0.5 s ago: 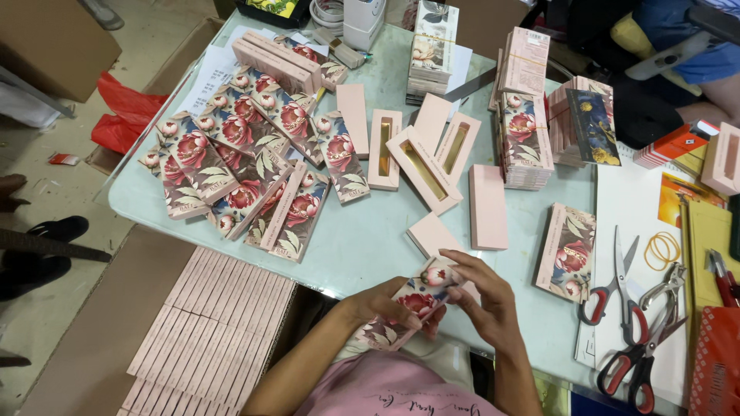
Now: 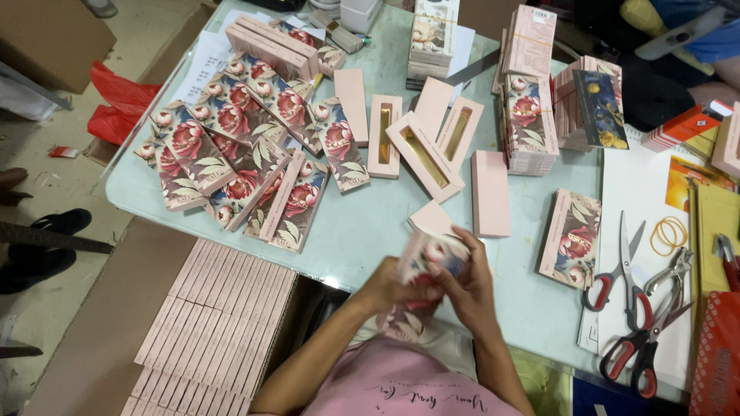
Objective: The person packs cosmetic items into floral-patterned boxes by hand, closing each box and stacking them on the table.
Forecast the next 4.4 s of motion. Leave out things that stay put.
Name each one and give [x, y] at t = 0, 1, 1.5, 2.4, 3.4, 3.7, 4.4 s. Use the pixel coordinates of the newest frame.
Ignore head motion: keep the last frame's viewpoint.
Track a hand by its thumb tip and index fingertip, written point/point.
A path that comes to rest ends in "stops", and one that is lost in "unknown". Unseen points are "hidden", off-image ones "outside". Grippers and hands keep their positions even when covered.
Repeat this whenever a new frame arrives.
floral-patterned box sleeve: [419, 283] [382, 277] [369, 265] [408, 287] [433, 287] [434, 287] [448, 284]
pink box with gold window: [434, 224] [500, 227] [488, 223] [505, 215] [538, 220] [540, 225] [534, 239]
left hand: [441, 300]/[432, 294] [408, 279]/[401, 268] [399, 293]/[390, 258] [434, 303]/[429, 290] [452, 322]/[432, 259] [450, 318]/[425, 270] [445, 315]/[435, 263]
right hand: [434, 269]/[450, 237] [524, 241]/[481, 207] [521, 222]/[459, 195] [473, 266]/[464, 195] [530, 239]/[501, 194] [536, 244]/[504, 198] [629, 253]/[612, 182]

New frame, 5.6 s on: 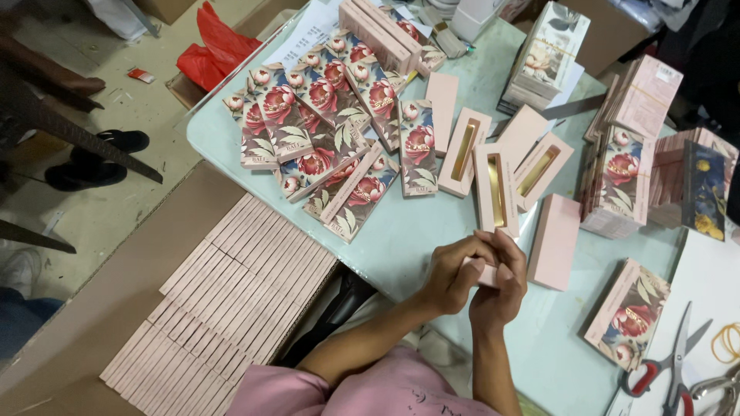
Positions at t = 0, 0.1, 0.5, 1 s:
floral-patterned box sleeve: [481, 267] [479, 271] [451, 243] [331, 118]
left hand: [480, 259]/[493, 268] [480, 260]/[490, 266] [447, 255]/[440, 232] [343, 151]/[331, 119]
right hand: [503, 273]/[498, 235] [502, 271]/[496, 235] [571, 293]/[554, 252] [639, 354]/[668, 351]

